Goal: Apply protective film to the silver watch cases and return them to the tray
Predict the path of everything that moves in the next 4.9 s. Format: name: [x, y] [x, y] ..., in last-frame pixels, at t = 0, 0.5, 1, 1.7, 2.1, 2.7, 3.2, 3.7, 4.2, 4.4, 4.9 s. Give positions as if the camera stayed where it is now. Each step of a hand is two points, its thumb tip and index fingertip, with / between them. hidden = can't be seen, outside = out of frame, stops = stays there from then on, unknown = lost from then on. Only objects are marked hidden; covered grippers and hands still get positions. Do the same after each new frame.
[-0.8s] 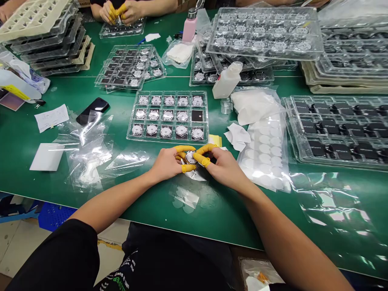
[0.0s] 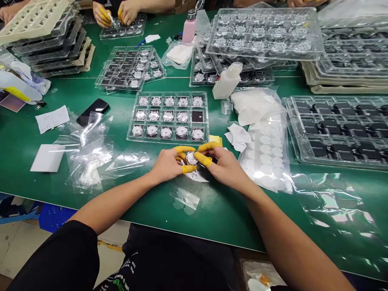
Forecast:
silver watch case: [192, 158] [192, 156] [192, 159] [192, 159] [192, 158] [211, 108] [203, 113] [198, 117] stops
silver watch case: [182, 116] [182, 116] [182, 116] [182, 116] [182, 116] [182, 116] [182, 116] [190, 110] [192, 160] stops
small white wiping cloth: hidden hidden hidden hidden hidden [216, 153] [216, 153] [216, 153] [216, 153] [216, 153] [237, 130]
clear sheet of round protective films: [188, 190] [188, 190] [180, 191] [178, 192] [177, 192] [185, 190] [183, 189] [184, 189] [185, 192] [188, 188] [189, 188]
right hand: [196, 155]/[197, 154] [195, 153]/[197, 158] [188, 151]/[198, 160] [189, 171]/[194, 160] [188, 170]/[195, 159] [208, 108]/[213, 102] [183, 117]/[187, 114] [184, 114]/[193, 104] [197, 157]/[200, 144] [223, 146]/[224, 143] [231, 122]/[235, 118]

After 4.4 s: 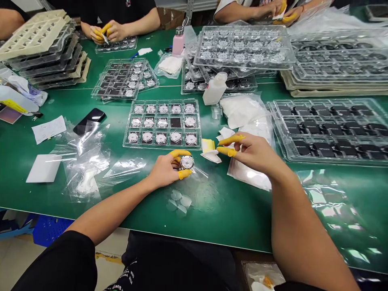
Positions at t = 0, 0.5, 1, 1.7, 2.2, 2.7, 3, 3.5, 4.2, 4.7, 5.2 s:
small white wiping cloth: [212, 156] [227, 134] [225, 79] [213, 123] [201, 163] [198, 160] [199, 161] [195, 161] [198, 161] [196, 161] [210, 149]
clear sheet of round protective films: [185, 192] [186, 191] [185, 188] [182, 190] [184, 190] [184, 191] [186, 191] [187, 190] [187, 184] [188, 190] [191, 185]
left hand: [191, 174]/[190, 156] [191, 173]/[190, 156] [192, 171]/[189, 154] [191, 172]/[188, 154] [191, 171]/[188, 154] [191, 171]/[188, 154] [192, 171]/[187, 153] [192, 171]/[189, 154] [191, 169]/[189, 152] [190, 168]/[188, 153] [191, 165]/[187, 148]
right hand: [216, 149]/[217, 146] [221, 126]/[225, 122] [220, 79]/[229, 73] [190, 160]/[188, 161] [191, 161]/[189, 160] [191, 159]/[190, 159] [191, 159]/[189, 158] [187, 159]/[189, 157] [184, 160]/[191, 152] [186, 160]/[188, 155] [206, 147]/[208, 139]

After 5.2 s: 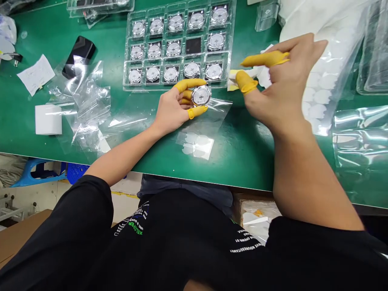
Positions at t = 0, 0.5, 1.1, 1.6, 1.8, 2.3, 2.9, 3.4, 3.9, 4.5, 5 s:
silver watch case: [201, 95] [207, 104] [211, 112] [202, 103] [202, 103] [202, 106] [203, 105] [204, 103] [205, 106] [193, 46] [192, 46]
clear sheet of round protective films: [203, 132] [200, 141] [205, 141] [200, 140] [201, 141] [200, 142] [201, 142] [198, 144] [199, 145] [198, 137] [195, 137]
left hand: [207, 107]/[204, 84] [210, 116]/[212, 92] [211, 127]/[217, 102] [206, 118]/[207, 94] [206, 119]/[208, 96] [205, 120]/[209, 96] [204, 120]/[209, 96] [205, 120]/[209, 96] [205, 120]/[210, 95] [209, 120]/[212, 105] [209, 119]/[211, 105]
right hand: [235, 75]/[239, 63] [211, 107]/[215, 100] [218, 89]/[223, 90] [204, 102]/[208, 102] [204, 100]/[208, 103] [204, 101]/[208, 102] [209, 97]/[212, 98] [194, 113]/[205, 105] [203, 98]/[210, 102] [190, 50]/[195, 39] [166, 57]/[176, 51]

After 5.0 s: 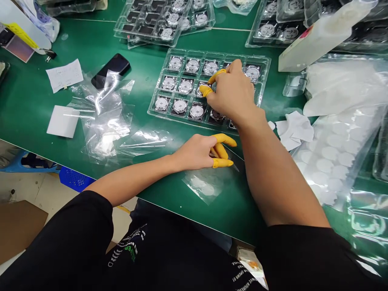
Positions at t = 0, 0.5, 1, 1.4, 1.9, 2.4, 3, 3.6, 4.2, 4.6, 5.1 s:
silver watch case: [204, 89] [232, 152] [228, 145] [226, 147] [225, 144] [225, 145] [231, 147] [226, 139] [227, 148] stops
small white wiping cloth: [263, 131] [263, 131] [262, 131] [237, 156] [242, 157] [248, 153] [261, 148] [280, 141] stops
clear sheet of round protective films: [211, 178] [212, 180] [217, 176] [211, 178] [212, 177] [214, 177] [221, 178] [225, 177] [215, 186] stops
left hand: [230, 165]/[233, 150] [236, 168]/[237, 137] [226, 159]/[232, 138] [225, 161]/[232, 139] [227, 159]/[231, 137] [226, 158]/[231, 136] [232, 160]/[238, 138] [229, 158]/[231, 132] [224, 162]/[232, 141] stops
right hand: [196, 92]/[206, 89] [230, 147]/[247, 126] [252, 135]/[261, 129] [235, 150]/[236, 148] [230, 147]/[230, 146] [230, 145]/[231, 144] [247, 151]/[247, 142] [263, 151]/[266, 151] [230, 148]/[235, 147] stops

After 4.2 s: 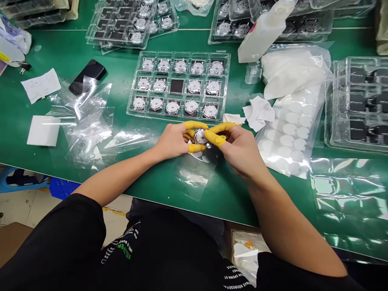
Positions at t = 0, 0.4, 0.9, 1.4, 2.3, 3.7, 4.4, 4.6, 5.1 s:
silver watch case: [201, 137] [200, 137] [200, 137] [202, 136] [212, 125] [177, 86] stops
silver watch case: [160, 85] [160, 85] [160, 85] [160, 85] [160, 85] [197, 105] [201, 134] stops
small white wiping cloth: [234, 119] [234, 119] [234, 119] [234, 119] hidden hidden [231, 125] [228, 127] [218, 135]
clear sheet of round protective films: [197, 173] [197, 173] [196, 174] [198, 171] [194, 169] [189, 171] [194, 171] [196, 172] [192, 171]
left hand: [202, 149]/[206, 130] [202, 149]/[206, 130] [202, 150]/[206, 130] [202, 149]/[205, 130] [206, 148]/[204, 119] [208, 146]/[206, 127] stops
right hand: [202, 135]/[208, 135] [200, 134]/[207, 135] [201, 135]/[207, 134] [237, 110]/[238, 114] [211, 118]/[220, 116] [185, 103]/[196, 94] [234, 116]/[239, 119] unknown

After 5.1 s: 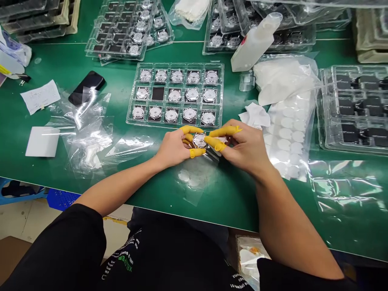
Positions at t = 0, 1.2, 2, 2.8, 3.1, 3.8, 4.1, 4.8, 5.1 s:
silver watch case: [199, 141] [207, 149] [200, 142] [200, 143] [201, 141] [199, 140] [199, 141] [204, 141] [179, 91]
small white wiping cloth: [218, 142] [229, 124] stops
clear sheet of round protective films: [194, 178] [201, 183] [200, 181] [199, 182] [197, 181] [191, 181] [191, 181] [193, 183] [189, 182]
left hand: [203, 153]/[203, 135] [206, 160]/[213, 142] [204, 155]/[205, 135] [205, 155]/[204, 136] [203, 155]/[203, 136] [202, 154]/[203, 134] [201, 153]/[203, 133] [204, 154]/[205, 127] [209, 156]/[207, 139]
right hand: [204, 140]/[204, 140] [215, 137]/[215, 145] [204, 141]/[206, 141] [206, 136]/[210, 136] [213, 131]/[214, 136] [201, 140]/[202, 142] [206, 145]/[203, 143] [206, 142]/[210, 132] [180, 91]/[182, 86]

